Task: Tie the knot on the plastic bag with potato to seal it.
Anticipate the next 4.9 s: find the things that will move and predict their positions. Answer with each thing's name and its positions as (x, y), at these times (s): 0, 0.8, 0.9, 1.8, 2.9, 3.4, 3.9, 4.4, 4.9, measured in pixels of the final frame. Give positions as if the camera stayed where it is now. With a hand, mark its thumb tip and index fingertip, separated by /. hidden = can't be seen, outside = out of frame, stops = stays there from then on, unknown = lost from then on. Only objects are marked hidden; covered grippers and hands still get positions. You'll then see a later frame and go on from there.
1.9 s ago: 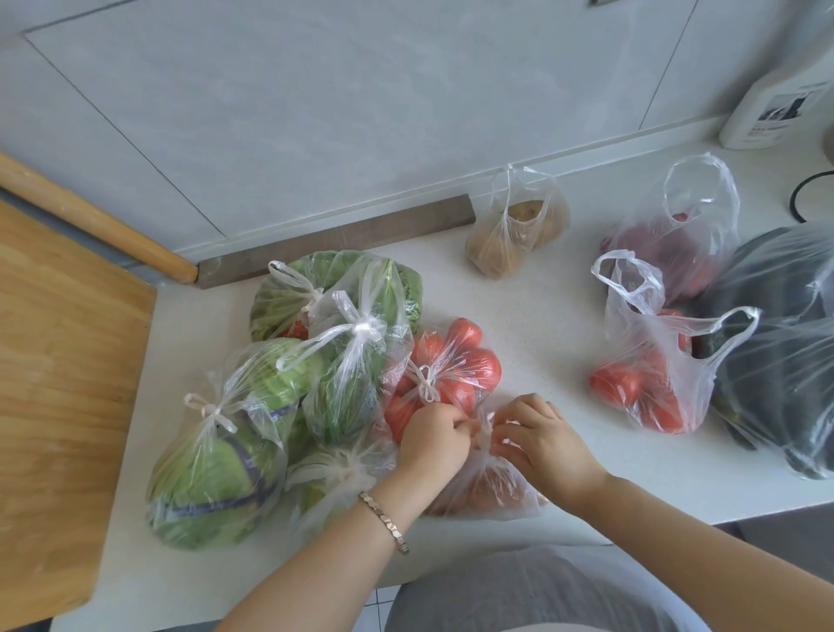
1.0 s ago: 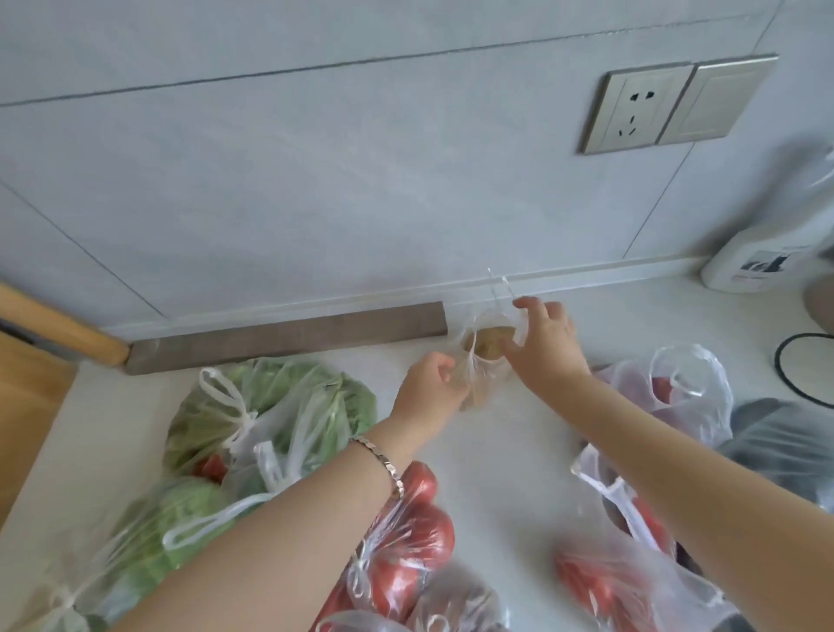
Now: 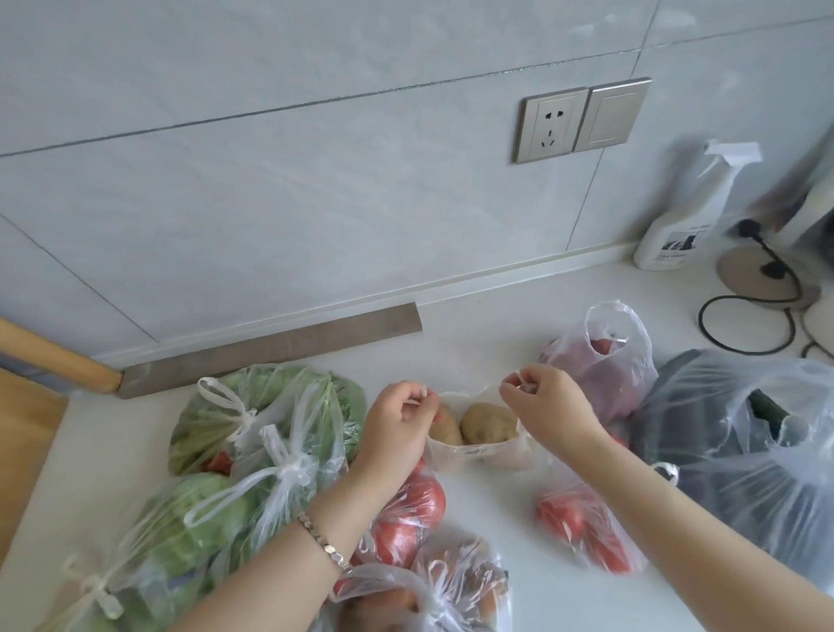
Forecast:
small clear plastic bag of potatoes: (477, 431) (479, 442) (479, 442) (478, 450) (473, 445) (473, 444) (465, 442) stops
left hand: (434, 393)/(439, 401) (463, 409)/(464, 399) (467, 410)/(449, 400) (467, 421)/(466, 425) (441, 407)/(445, 407) (397, 425)/(389, 432) (434, 400)/(440, 410) (466, 382)/(474, 377) (453, 404)/(453, 399)
right hand: (509, 387)/(531, 402) (486, 395)/(474, 392) (480, 399)/(479, 407) (470, 423)/(464, 419) (477, 389)/(479, 415) (521, 434)/(534, 468) (474, 396)/(461, 381) (452, 418)/(454, 423) (463, 406)/(464, 414)

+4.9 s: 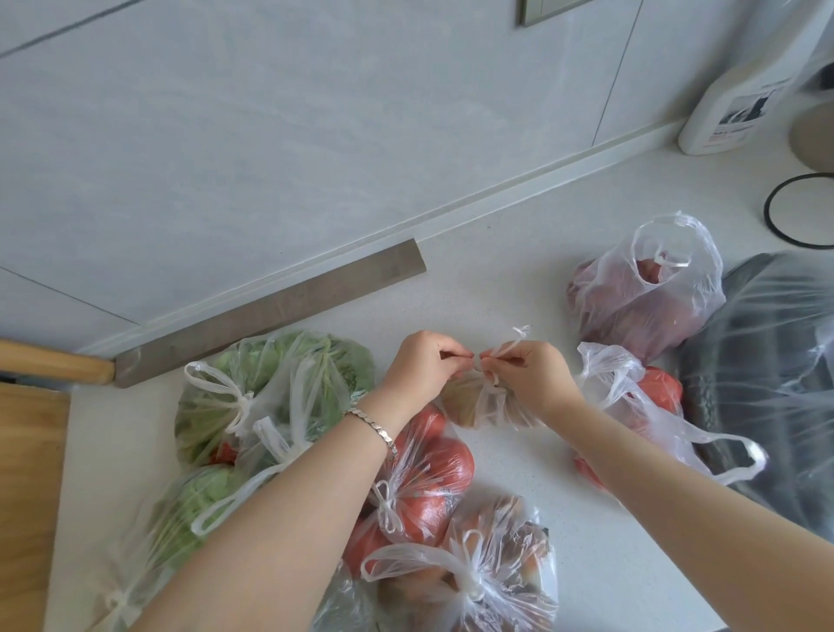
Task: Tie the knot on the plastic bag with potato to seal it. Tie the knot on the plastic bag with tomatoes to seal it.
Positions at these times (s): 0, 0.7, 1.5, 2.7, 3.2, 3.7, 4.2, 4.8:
small clear plastic bag of potatoes: (482, 400) (487, 405) (486, 410) (485, 414) (495, 399) (506, 406) stops
clear plastic bag with a few tomatoes: (635, 417) (635, 417) (635, 417) (635, 417) (635, 417) (634, 449) (668, 446) (709, 457)
left hand: (470, 360)/(469, 352) (484, 375)/(483, 374) (491, 391)/(490, 388) (487, 394)/(488, 395) (455, 383)/(468, 381) (624, 428)/(608, 375) (599, 375)/(614, 384) (716, 372)/(750, 421)
right hand: (481, 361)/(484, 373) (491, 365)/(493, 353) (494, 388)/(488, 381) (491, 400)/(487, 401) (495, 405)/(486, 405) (681, 449)/(707, 396) (805, 336)/(831, 401) (829, 354)/outside

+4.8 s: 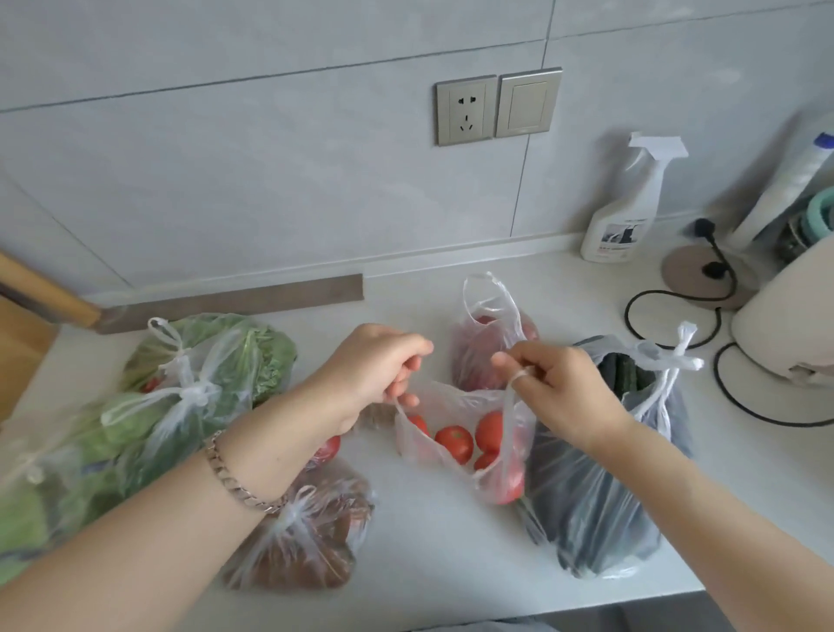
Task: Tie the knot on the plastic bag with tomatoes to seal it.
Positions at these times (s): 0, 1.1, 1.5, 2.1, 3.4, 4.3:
clear plastic bag with a few tomatoes: (467, 440) (467, 478) (461, 477) (473, 478) (452, 467) (452, 469)
left hand: (426, 347)/(415, 365) (453, 426)/(453, 410) (466, 418)/(460, 408) (481, 443)/(453, 445) (375, 440)/(356, 450) (455, 416)/(463, 412)
right hand: (496, 353)/(526, 389) (488, 413)/(466, 420) (456, 432)/(443, 443) (474, 418)/(479, 412) (529, 469)/(530, 473) (447, 435)/(440, 445)

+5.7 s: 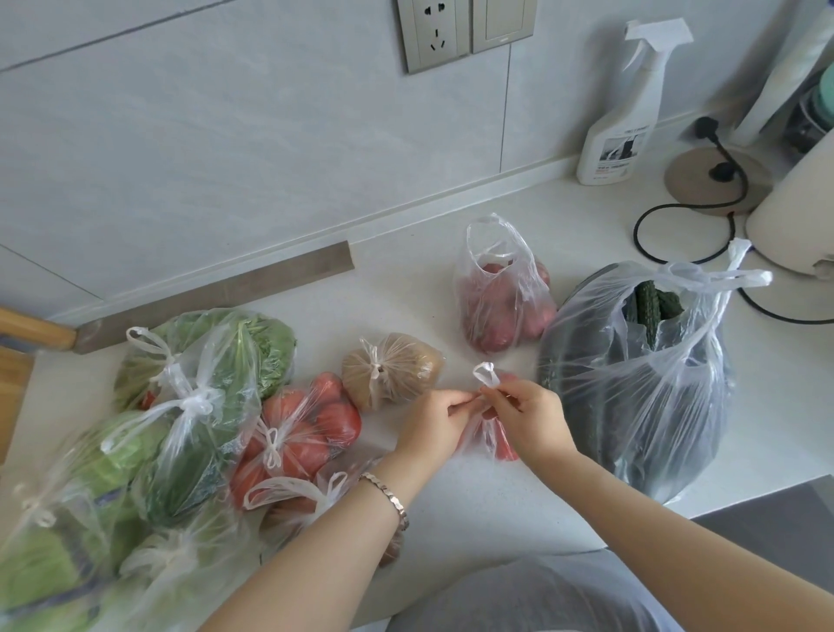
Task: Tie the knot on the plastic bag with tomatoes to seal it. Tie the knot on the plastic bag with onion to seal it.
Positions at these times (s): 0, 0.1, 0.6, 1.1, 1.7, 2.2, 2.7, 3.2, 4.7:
clear plastic bag with a few tomatoes: (490, 431) (491, 431) (494, 432) (499, 434) (507, 433) (502, 432) (492, 437) (495, 429) (495, 416)
clear plastic bag of red onions: (504, 301) (504, 301) (504, 301) (504, 301) (504, 301) (504, 301) (504, 301) (504, 301) (487, 274)
left hand: (485, 394)/(487, 410) (489, 393)/(484, 419) (485, 410)/(485, 406) (498, 409)/(497, 411) (498, 421)/(491, 426) (492, 411)/(494, 408) (487, 413)/(493, 419) (470, 403)/(480, 409) (425, 196)/(438, 203)
right hand: (488, 390)/(481, 405) (495, 385)/(486, 400) (486, 417)/(491, 385) (503, 417)/(500, 421) (500, 420)/(504, 414) (502, 430)/(484, 418) (496, 430)/(498, 430) (515, 437)/(518, 448) (519, 215)/(535, 247)

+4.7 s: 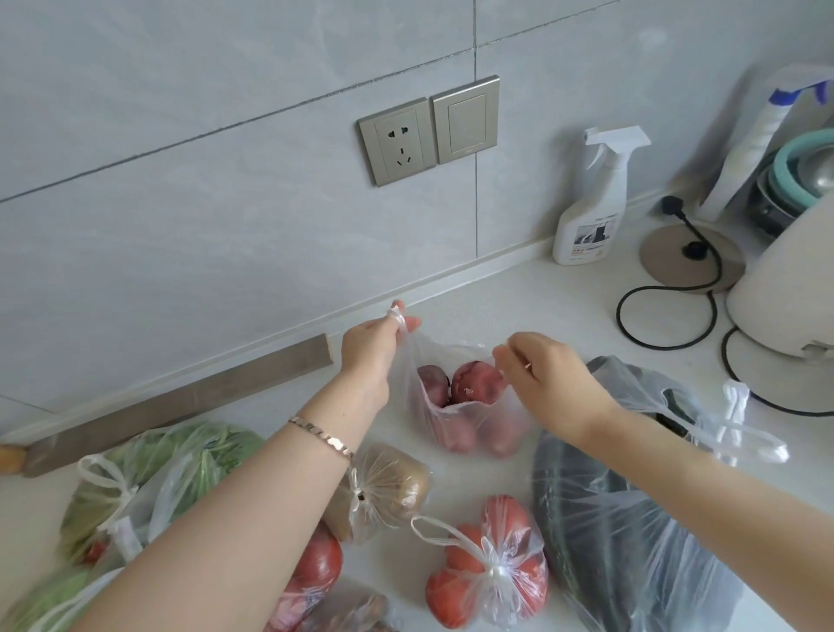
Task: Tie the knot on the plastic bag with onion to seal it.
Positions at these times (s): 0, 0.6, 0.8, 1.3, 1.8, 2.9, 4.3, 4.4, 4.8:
clear plastic bag of red onions: (469, 401) (472, 438) (472, 447) (472, 452) (477, 450) (467, 435) (463, 436) (463, 435) (455, 431)
left hand: (398, 313)/(411, 325) (430, 370)/(445, 357) (456, 389)/(468, 377) (476, 399)/(468, 382) (478, 383)/(473, 396) (434, 361)/(434, 368) (441, 358)/(478, 385) (442, 360)/(468, 375) (465, 361)/(475, 367)
right hand: (498, 345)/(518, 379) (506, 362)/(495, 366) (476, 364)/(458, 360) (455, 392)/(454, 388) (479, 376)/(464, 395) (485, 361)/(475, 377) (463, 396)/(456, 410) (469, 390)/(461, 405) (441, 405)/(460, 424)

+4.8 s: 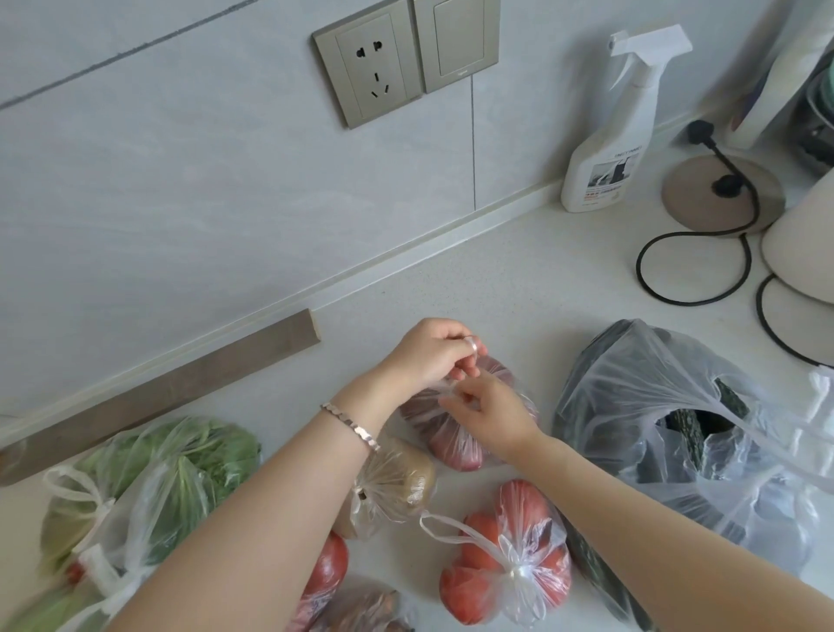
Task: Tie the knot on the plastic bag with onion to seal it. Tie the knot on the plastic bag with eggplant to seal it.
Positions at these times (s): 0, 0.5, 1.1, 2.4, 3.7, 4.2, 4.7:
clear plastic bag of red onions: (463, 420) (471, 420) (471, 422) (461, 425) (494, 432) stops
large plastic bag of dark eggplants and cucumbers: (680, 456) (680, 456) (680, 456) (680, 456) (658, 489) (686, 497) (670, 498)
left hand: (471, 340)/(483, 348) (455, 380)/(453, 381) (471, 384)/(465, 391) (444, 393)/(445, 402) outside/(807, 496) (654, 391)/(716, 461) (619, 363)/(635, 415)
right hand: (445, 390)/(468, 413) (467, 376)/(459, 385) (470, 379)/(487, 362) (466, 430)/(471, 423) (808, 329)/(804, 350) (820, 265)/outside (811, 327)/outside

